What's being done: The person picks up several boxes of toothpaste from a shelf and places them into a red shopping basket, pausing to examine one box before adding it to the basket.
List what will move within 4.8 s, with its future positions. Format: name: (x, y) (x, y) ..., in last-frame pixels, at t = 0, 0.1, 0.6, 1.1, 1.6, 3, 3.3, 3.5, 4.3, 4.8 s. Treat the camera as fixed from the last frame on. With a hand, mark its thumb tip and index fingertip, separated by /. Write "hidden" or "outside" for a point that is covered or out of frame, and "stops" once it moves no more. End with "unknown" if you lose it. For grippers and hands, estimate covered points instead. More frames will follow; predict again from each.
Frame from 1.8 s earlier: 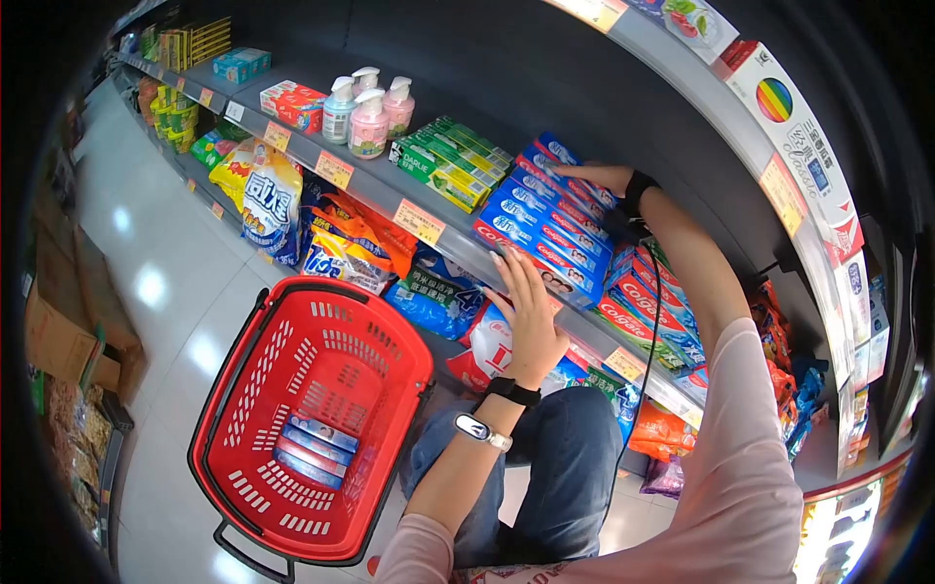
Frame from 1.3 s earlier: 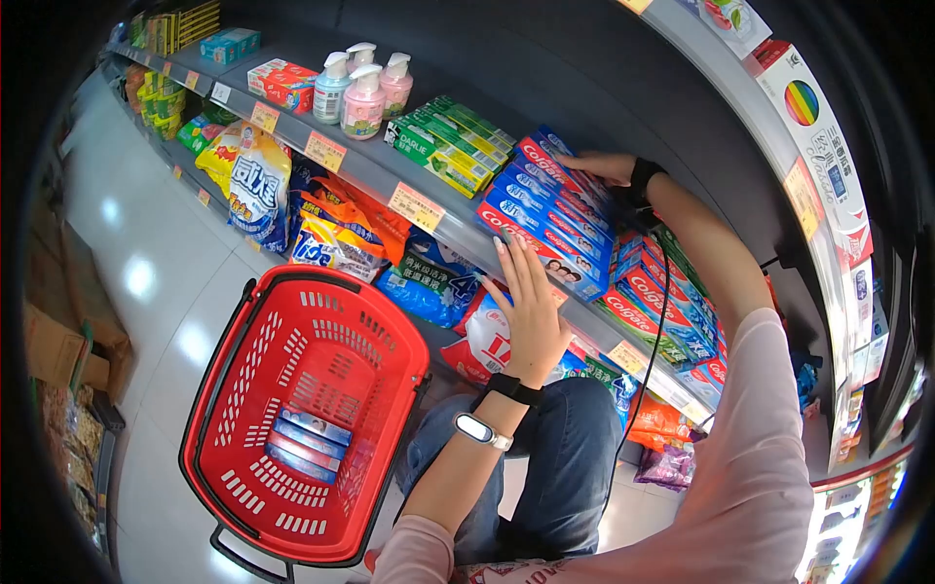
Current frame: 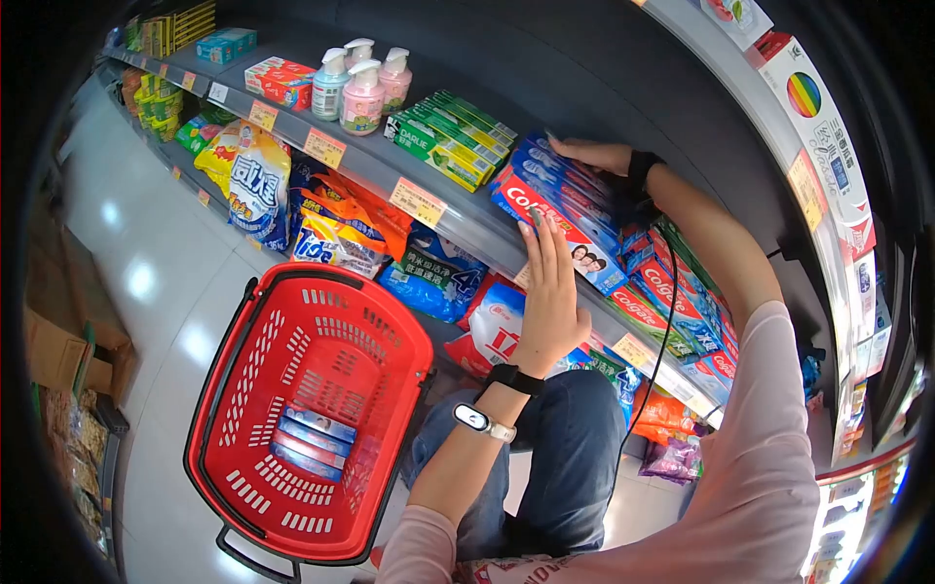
bunch of blue and red Colgate toothpaste boxes: (558, 226) (556, 228) (529, 250) (532, 252) (555, 249) (306, 451) (310, 453) (312, 444) (305, 455) (302, 465)
bunch of blue and red Colgate toothpaste boxes: (573, 178) (569, 180) (556, 186) (552, 204) stops
left hand: (579, 302)/(553, 224) (588, 307)/(549, 235) (572, 279)/(479, 270) (558, 248)/(486, 242) (573, 221)/(519, 207) (307, 470)/(292, 449) (313, 466)/(296, 454) (320, 455)/(281, 437) (333, 480)/(320, 458) (336, 489)/(315, 464)
right hand: (547, 142)/(548, 157) (542, 145)/(545, 160) (528, 170)/(538, 173) (535, 203)/(541, 162) (549, 172)/(540, 147) (335, 460)/(325, 451) (292, 449)/(282, 428) (284, 417)/(270, 400) (576, 254)/(551, 153) (568, 246)/(530, 154)

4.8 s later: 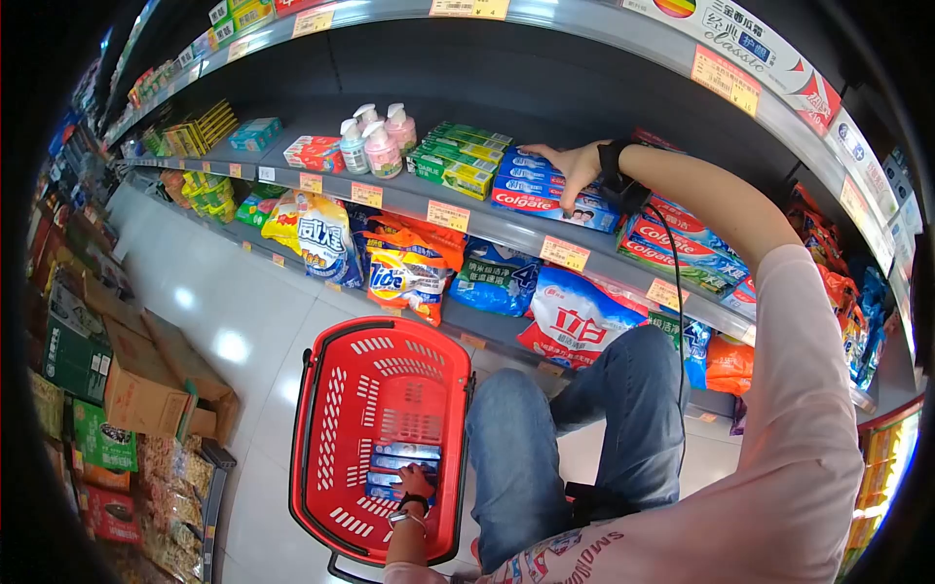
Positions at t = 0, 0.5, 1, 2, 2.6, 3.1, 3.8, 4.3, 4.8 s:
bunch of blue and red Colgate toothpaste boxes: (402, 469) (404, 469) (397, 492) hidden hidden hidden hidden hidden hidden
bunch of blue and red Colgate toothpaste boxes: (555, 190) (560, 170) (378, 401) (399, 461) (397, 458) (398, 457) (399, 457) (407, 446) (407, 446)
left hand: (434, 485)/(414, 466) (428, 469)/(411, 462) (351, 456)/(358, 443) (347, 509)/(305, 510) (343, 503)/(301, 502) (341, 502)/(300, 501) (342, 502)/(301, 502) (343, 500)/(303, 500) (343, 494)/(304, 495)
right hand: (570, 215)/(524, 152) (575, 178)/(535, 126) (391, 409)/(355, 382) (422, 464)/(403, 441) (412, 465)/(406, 440) (413, 456)/(401, 432) (411, 447)/(403, 433) (426, 399)/(426, 389) (436, 402)/(438, 396)

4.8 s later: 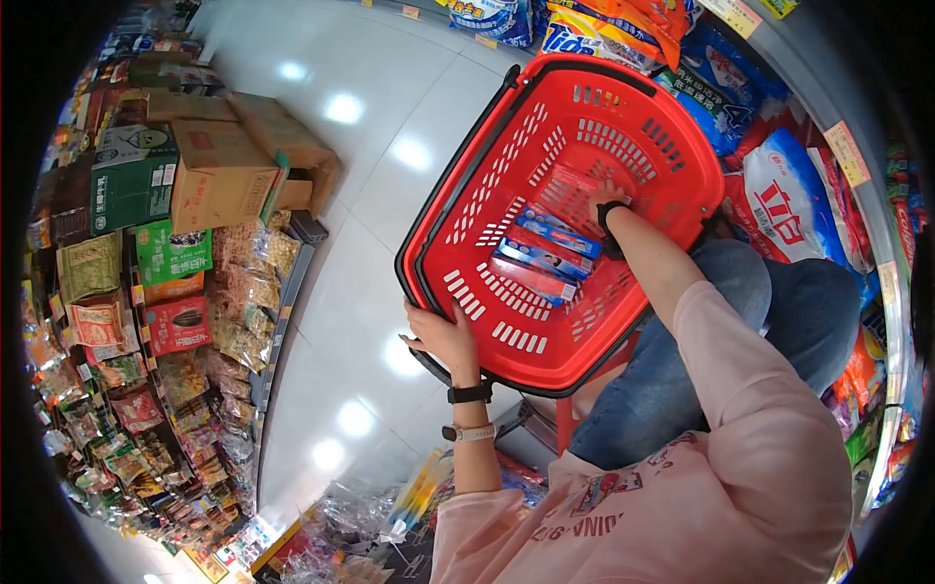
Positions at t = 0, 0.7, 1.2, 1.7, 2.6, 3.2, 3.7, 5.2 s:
blue and red Colgate toothpaste box: (592, 190) (583, 198) (581, 196) (803, 472) (845, 404) (775, 384) (764, 371) (768, 379)
right hand: (590, 207)/(593, 200) (577, 210)/(582, 208) (558, 216)/(548, 200) (810, 462)/(794, 379) (808, 429)/(834, 350) (747, 412)/(767, 318) (745, 405)/(762, 308) (745, 409)/(761, 316)

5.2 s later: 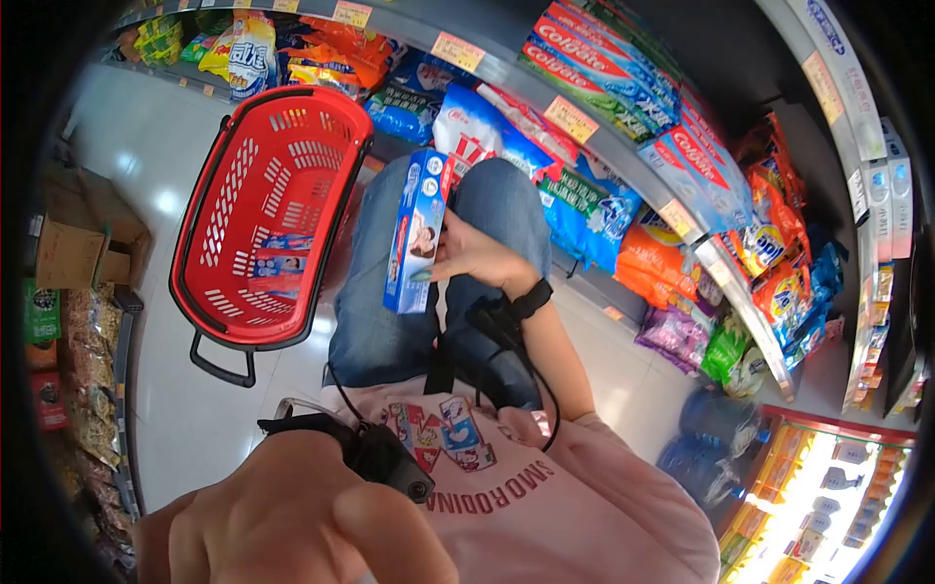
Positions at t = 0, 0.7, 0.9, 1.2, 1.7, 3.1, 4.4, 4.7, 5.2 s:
blue and red Colgate toothpaste box: (418, 231) (461, 201) (476, 215) (437, 175) (444, 170) (459, 184) stops
right hand: (427, 279)/(414, 202) (481, 194)/(447, 196) (498, 200)/(457, 205) (529, 199)/(493, 179) (534, 204)/(516, 175) (549, 188)/(506, 177) (544, 191)/(504, 180) (538, 193)/(503, 180) (534, 196)/(507, 179)

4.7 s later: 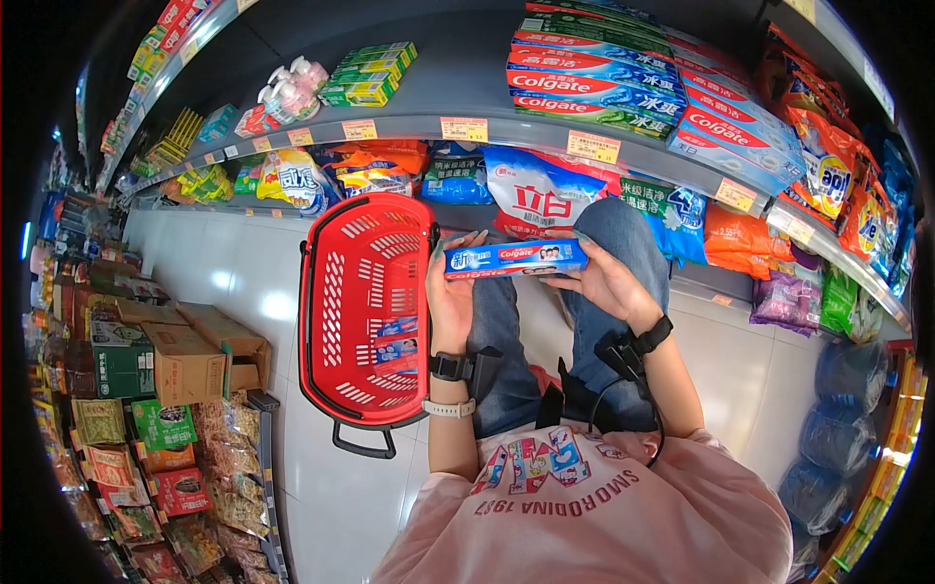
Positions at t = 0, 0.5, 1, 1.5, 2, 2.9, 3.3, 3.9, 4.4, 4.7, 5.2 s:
left hand: (439, 253)/(461, 239) (443, 253)/(462, 238) (444, 254)/(464, 239) (436, 254)/(466, 242) (458, 255)/(470, 243) (463, 256)/(466, 244) (450, 254)/(470, 241) (450, 255)/(470, 242) (480, 264)/(468, 247) (449, 257)/(463, 244) (438, 312)/(459, 239)
right hand: (585, 236)/(553, 233) (581, 243)/(555, 231) (587, 235)/(555, 233) (579, 247)/(556, 239) (577, 252)/(557, 241) (575, 257)/(556, 241) (575, 258)/(556, 241) (583, 243)/(556, 239) (572, 264)/(556, 241) (578, 252)/(557, 239) (583, 246)/(557, 238)

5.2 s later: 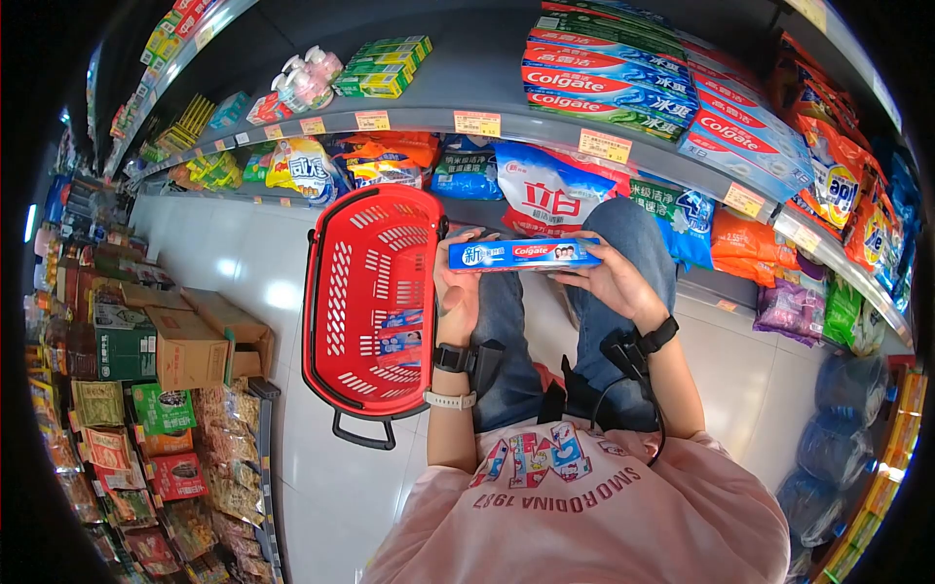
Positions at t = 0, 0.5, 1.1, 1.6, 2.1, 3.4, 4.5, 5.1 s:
left hand: (445, 303)/(469, 232) (462, 248)/(475, 233) stops

